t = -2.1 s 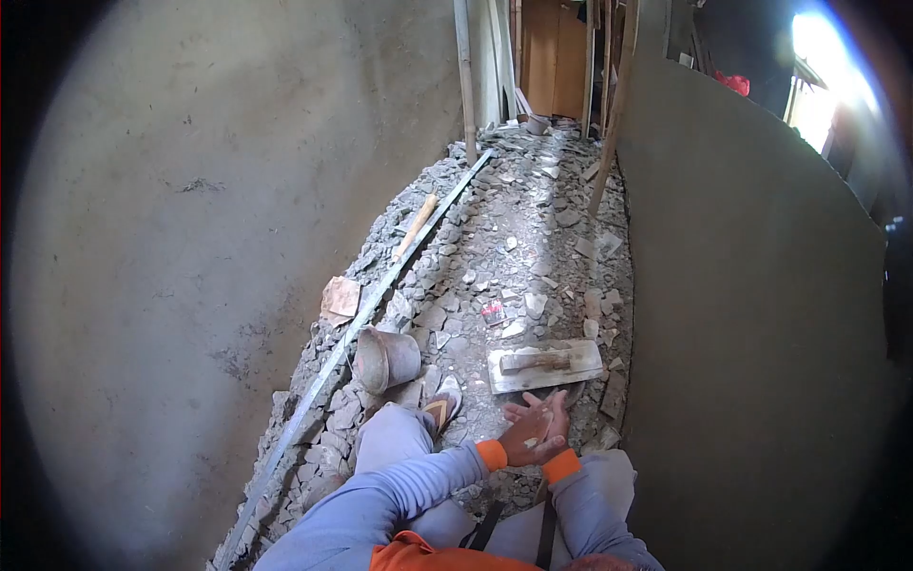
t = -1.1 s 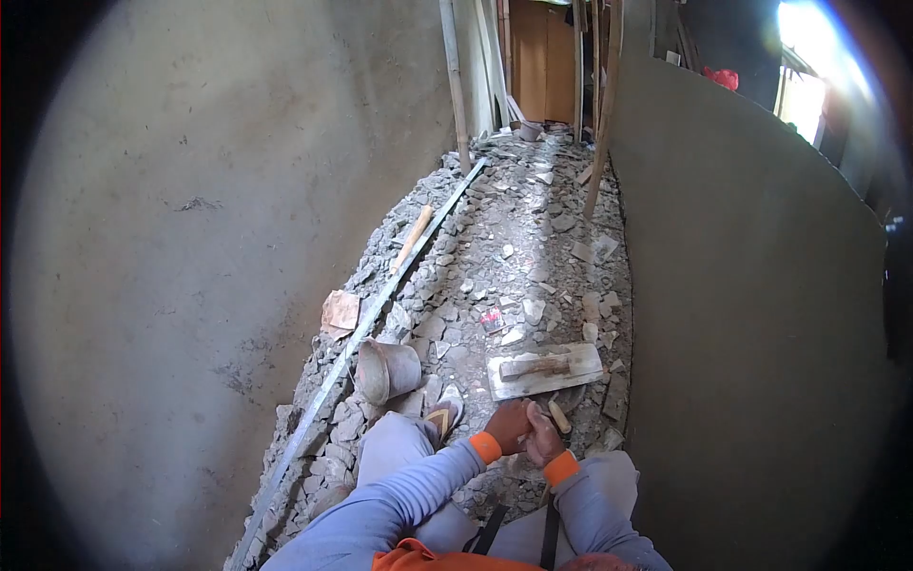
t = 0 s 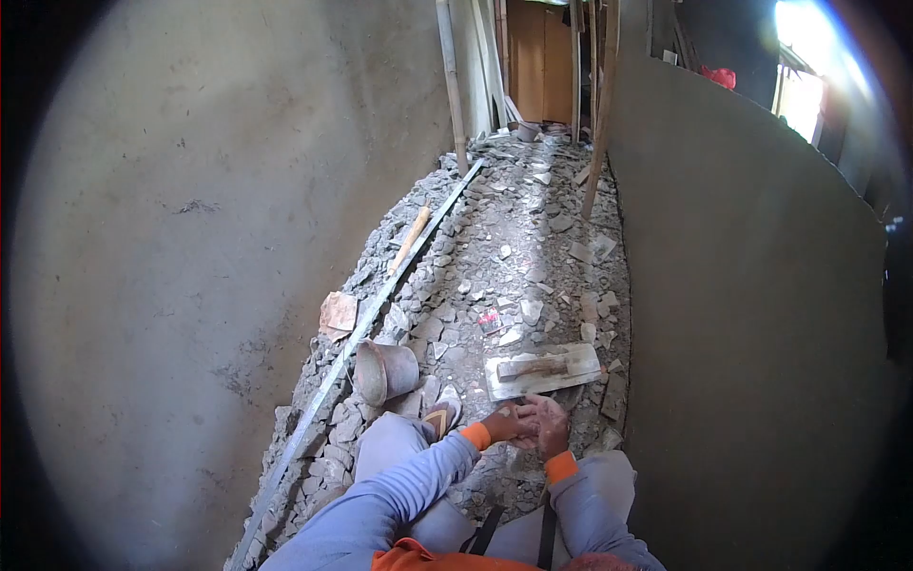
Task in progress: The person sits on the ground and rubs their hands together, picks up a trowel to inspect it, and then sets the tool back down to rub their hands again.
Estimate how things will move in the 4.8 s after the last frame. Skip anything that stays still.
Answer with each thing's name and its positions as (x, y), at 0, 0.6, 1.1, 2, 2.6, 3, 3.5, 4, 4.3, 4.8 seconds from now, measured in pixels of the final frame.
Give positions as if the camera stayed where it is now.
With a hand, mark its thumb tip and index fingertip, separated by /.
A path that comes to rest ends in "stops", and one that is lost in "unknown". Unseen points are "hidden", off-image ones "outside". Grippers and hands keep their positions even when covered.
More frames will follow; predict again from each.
left hand: (536, 432)/(542, 425) (541, 428)/(552, 416) (533, 438)/(547, 427) (535, 432)/(540, 424) (532, 431)/(527, 424) (534, 432)/(525, 428) (535, 431)/(526, 426) (535, 449)/(539, 424) (541, 459)/(546, 431) (545, 465)/(553, 426)
right hand: (540, 404)/(528, 402) (561, 393)/(551, 385) (562, 390)/(555, 383) (558, 392)/(552, 386) (542, 399)/(541, 388) (540, 399)/(541, 387) (541, 398)/(542, 387) (539, 397)/(538, 390) (550, 394)/(545, 390) (573, 390)/(554, 389)

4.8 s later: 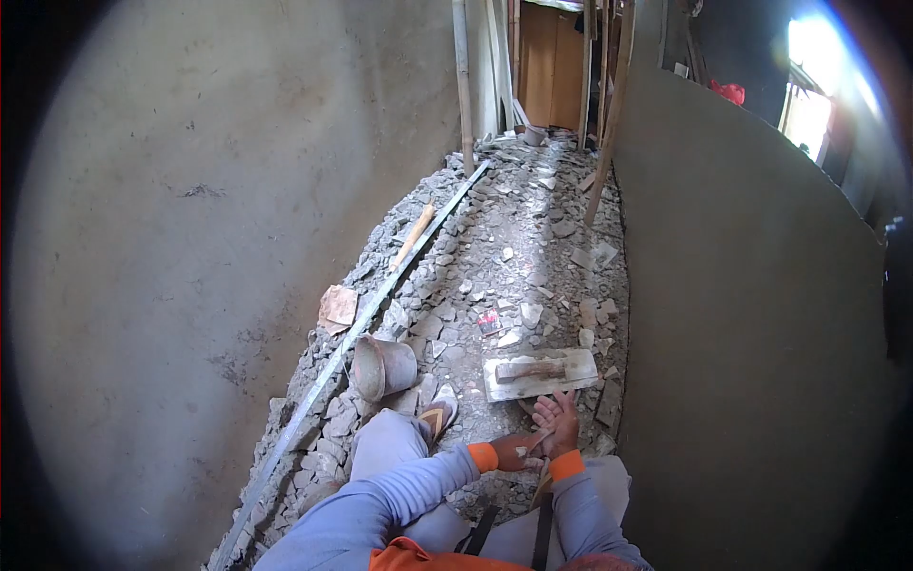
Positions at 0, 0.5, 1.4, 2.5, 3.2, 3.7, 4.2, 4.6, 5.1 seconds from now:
left hand: (544, 466)/(552, 428) (540, 465)/(550, 425) (529, 465)/(545, 444) (535, 467)/(547, 444) (519, 460)/(545, 431) (527, 464)/(546, 435) (537, 471)/(548, 430) (529, 460)/(542, 428) (543, 466)/(553, 424)

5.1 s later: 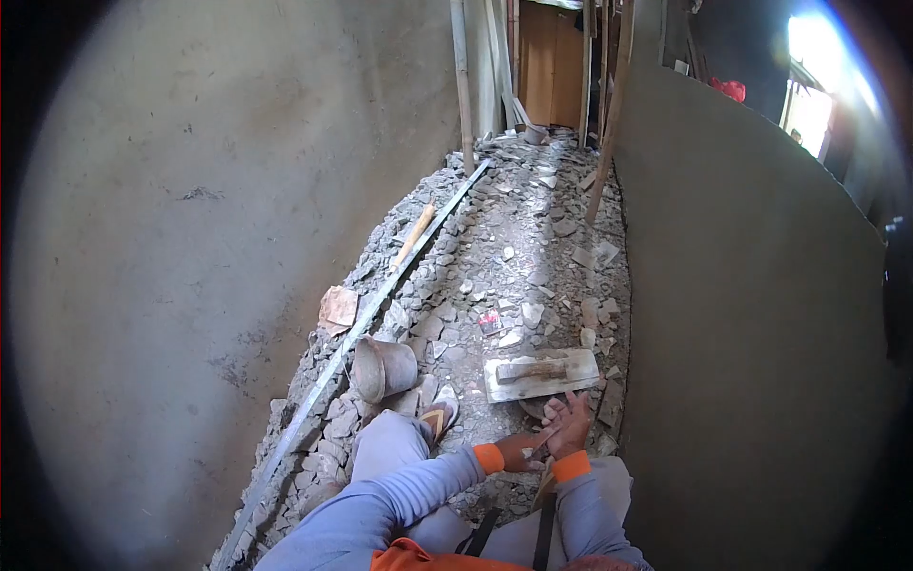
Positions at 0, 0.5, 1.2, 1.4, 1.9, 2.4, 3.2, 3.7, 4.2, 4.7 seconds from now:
left hand: (542, 468)/(553, 426) (540, 464)/(548, 421) (531, 455)/(543, 418) (530, 457)/(544, 421) (524, 460)/(544, 427) (522, 462)/(542, 430) (523, 461)/(542, 433) (525, 462)/(542, 431) (526, 461)/(540, 430) (533, 462)/(542, 430)
right hand: (588, 394)/(565, 392) (576, 393)/(558, 388) (558, 396)/(554, 388) (558, 396)/(552, 389) (552, 398)/(544, 390) stops

